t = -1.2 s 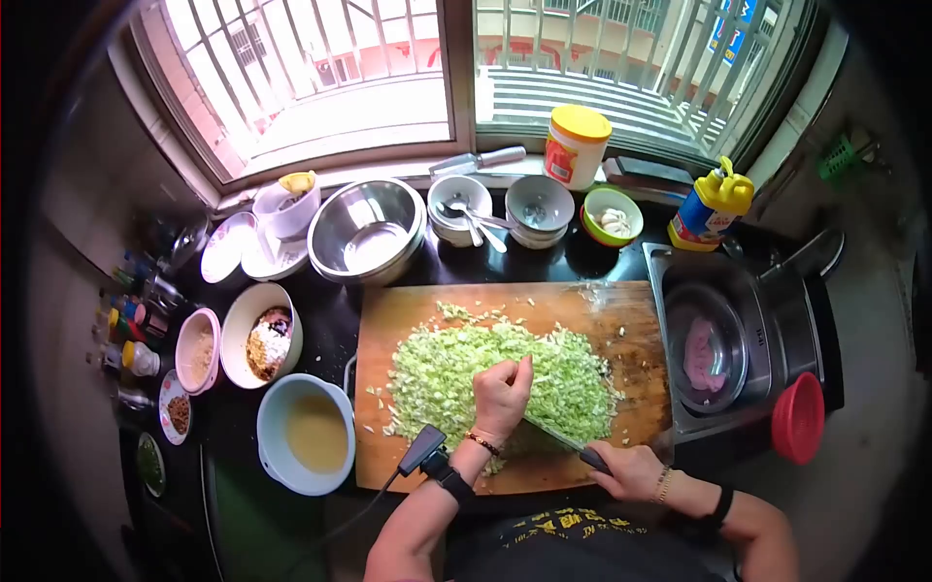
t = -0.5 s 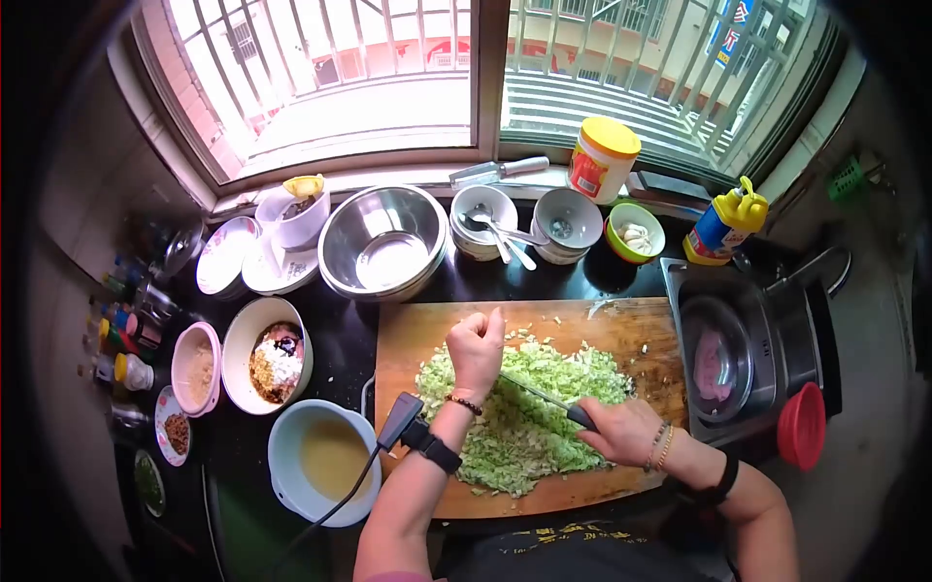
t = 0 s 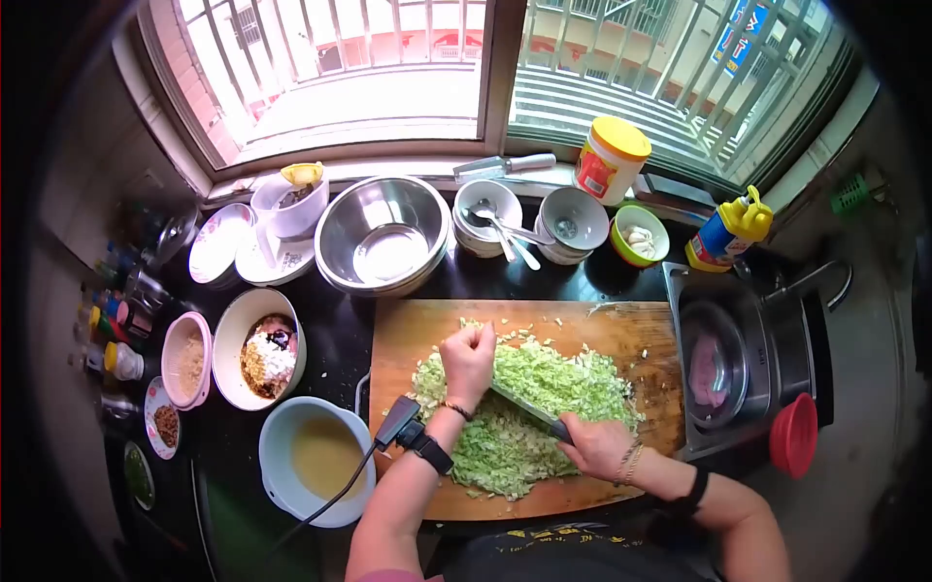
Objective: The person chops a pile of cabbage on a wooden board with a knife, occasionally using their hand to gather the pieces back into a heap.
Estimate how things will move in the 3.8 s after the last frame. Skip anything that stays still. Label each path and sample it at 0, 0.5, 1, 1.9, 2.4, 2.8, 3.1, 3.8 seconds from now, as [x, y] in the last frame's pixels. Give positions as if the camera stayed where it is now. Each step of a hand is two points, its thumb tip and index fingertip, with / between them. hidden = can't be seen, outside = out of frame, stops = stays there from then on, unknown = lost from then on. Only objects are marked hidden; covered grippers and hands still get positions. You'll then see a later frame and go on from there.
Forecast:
cleaver with dark handle: [533, 412] [542, 404] [525, 436] [477, 420] [465, 422] [468, 432] [463, 390] [453, 402]
left hand: [493, 324]/[483, 354] [498, 319]/[488, 348] [491, 339]/[483, 368] [433, 317]/[424, 348] [414, 320]/[409, 355] [407, 335]/[408, 372] [378, 370]/[394, 401] [390, 410]/[405, 430]
right hand: [563, 449]/[570, 427] [568, 435]/[574, 413] [549, 473]/[555, 449] [502, 453]/[512, 432] [495, 459]/[502, 438] [508, 464]/[509, 439] [513, 387]/[509, 363] [493, 390]/[494, 363]

